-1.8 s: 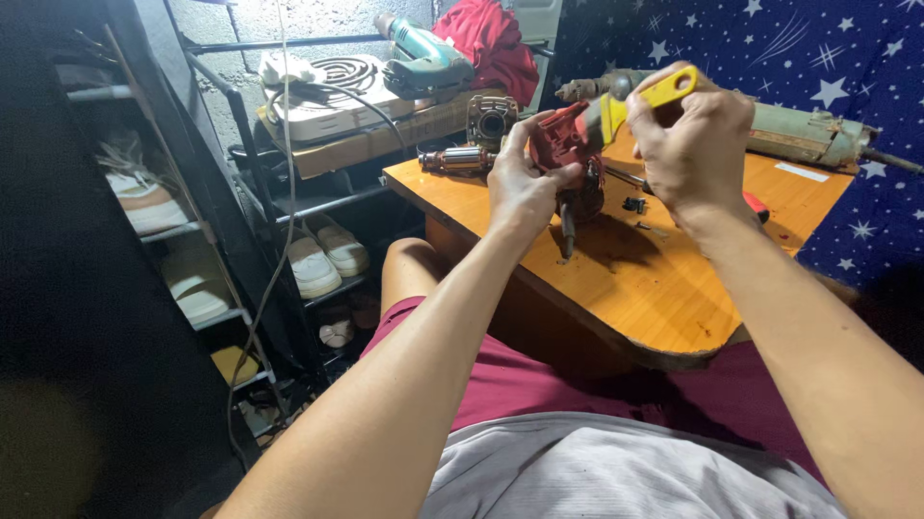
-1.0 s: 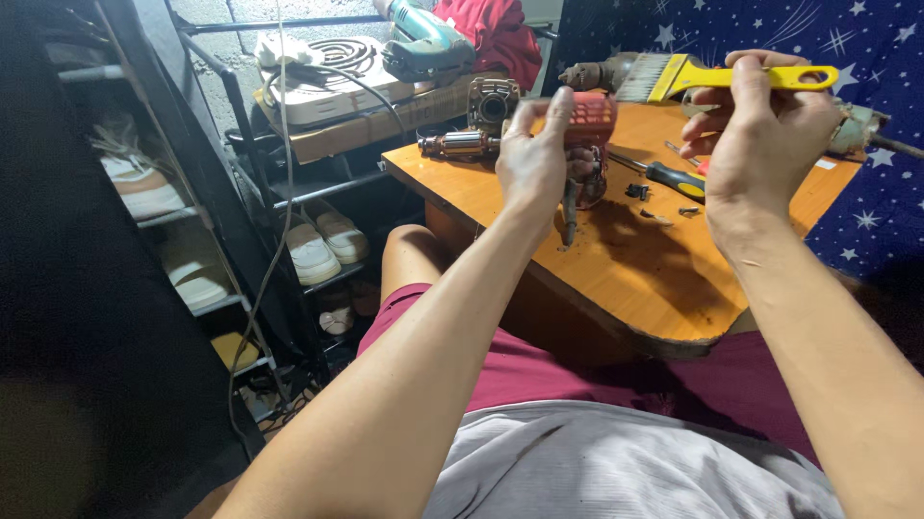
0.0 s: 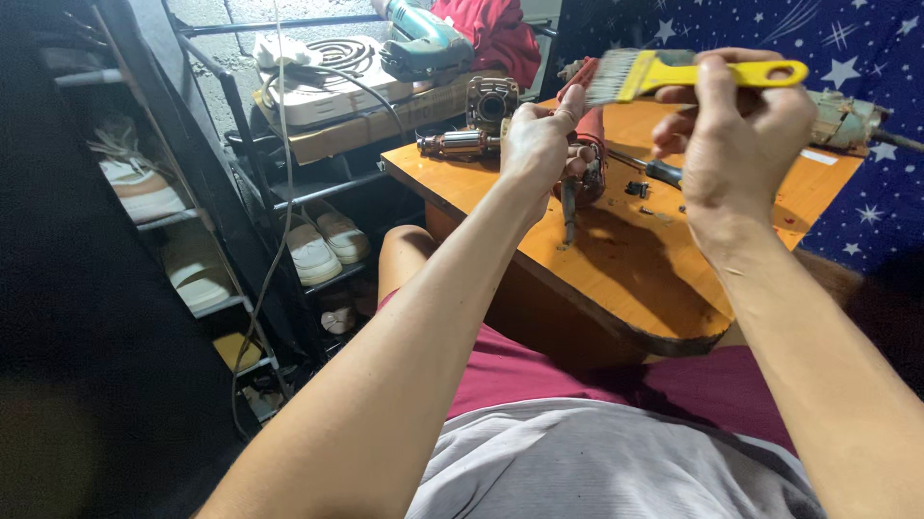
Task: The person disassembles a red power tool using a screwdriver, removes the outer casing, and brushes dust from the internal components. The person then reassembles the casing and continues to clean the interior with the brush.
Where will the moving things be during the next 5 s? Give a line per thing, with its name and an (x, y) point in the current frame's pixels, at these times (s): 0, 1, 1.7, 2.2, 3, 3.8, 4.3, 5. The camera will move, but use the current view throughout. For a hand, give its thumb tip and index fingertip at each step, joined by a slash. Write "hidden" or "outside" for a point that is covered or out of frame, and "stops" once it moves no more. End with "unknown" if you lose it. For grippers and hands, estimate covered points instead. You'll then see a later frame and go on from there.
yellow-handled paintbrush: (681, 75) (664, 75) (722, 124) (665, 169) (733, 137) (725, 143) (768, 144) (792, 128)
red vented plastic casing: (580, 92) (568, 102) (572, 101) (598, 103) (660, 85) (661, 123) (704, 130) (722, 142)
left hand: (579, 84)/(565, 117) (553, 77)/(572, 110) (552, 107)/(578, 124) (566, 105)/(585, 110) (553, 149)/(547, 146) (546, 163)/(546, 158) (547, 161)/(548, 156) (549, 154)/(552, 148)
right hand: (709, 63)/(696, 65) (706, 54)/(685, 64) (753, 40)/(723, 70) (638, 111)/(630, 127) (686, 91)/(689, 92) (705, 121)/(697, 121) (735, 123)/(732, 123) (797, 69)/(770, 96)

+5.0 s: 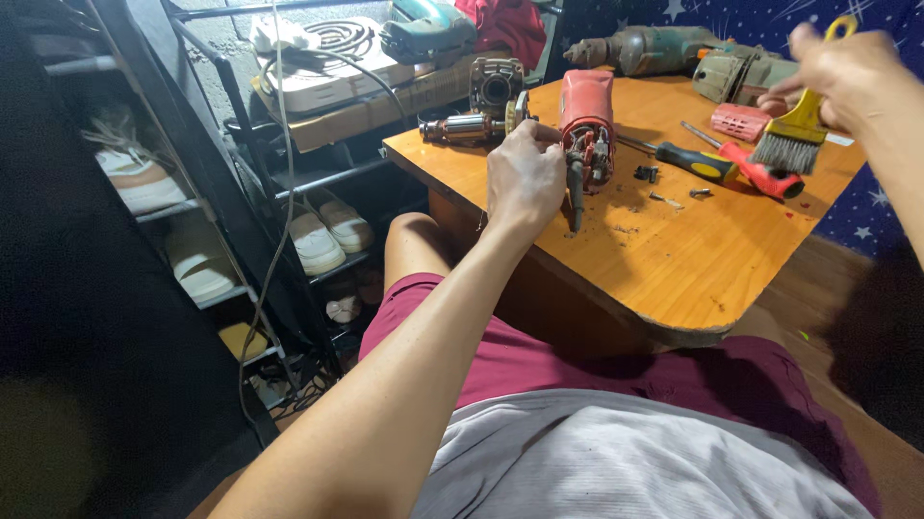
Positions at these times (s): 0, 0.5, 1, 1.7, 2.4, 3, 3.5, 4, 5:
yellow-handled paintbrush: (803, 112) (808, 91) (686, 103) (705, 92) (688, 167) (665, 171) (646, 175) stops
left hand: (553, 141)/(556, 135) (581, 145)/(583, 140) (571, 153)/(565, 138) (573, 160)/(561, 144) (575, 169)/(568, 150) (578, 167)/(571, 152) (581, 168)/(572, 154) (581, 167)/(575, 154) (592, 167)/(553, 143)
right hand: (809, 51)/(780, 80) (824, 67)/(795, 88) (685, 89)/(678, 103) (731, 73)/(697, 81) (710, 140)/(703, 154) (596, 190)/(594, 138) (596, 185)/(606, 136) (593, 179)/(608, 152) (621, 139)/(630, 139)

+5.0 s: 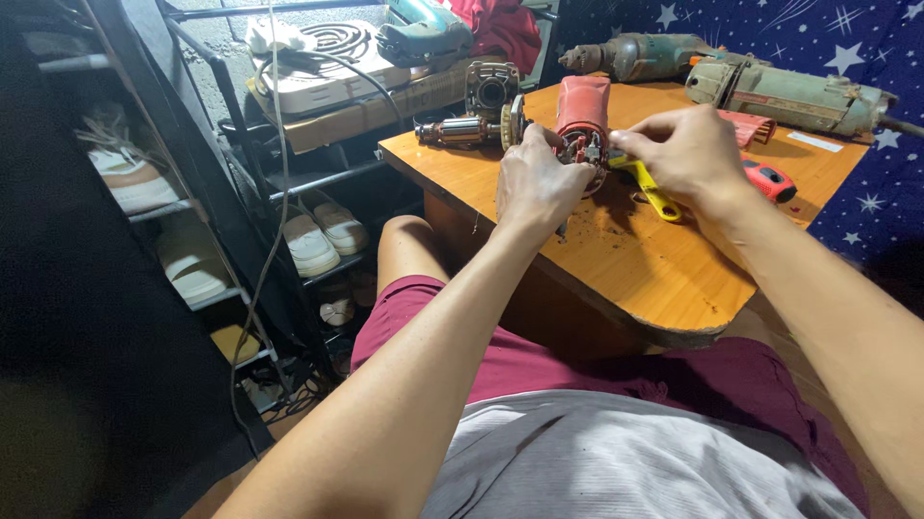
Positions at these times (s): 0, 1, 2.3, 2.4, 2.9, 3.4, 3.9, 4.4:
red-handled screwdriver: (759, 177) (707, 150) (701, 65) (701, 46) (685, 42) (685, 51) outside outside
left hand: (591, 166)/(552, 143) (599, 171)/(581, 154) (583, 148)/(570, 150) (576, 145)/(569, 145) (559, 148)/(556, 149) (548, 159)/(546, 160) (549, 153)/(547, 152) (558, 149)/(553, 151)
right hand: (618, 139)/(627, 139) (708, 132)/(724, 125) (716, 43)/(756, 40) (725, 14)/(768, 14) outside outside/(729, 7) outside outside

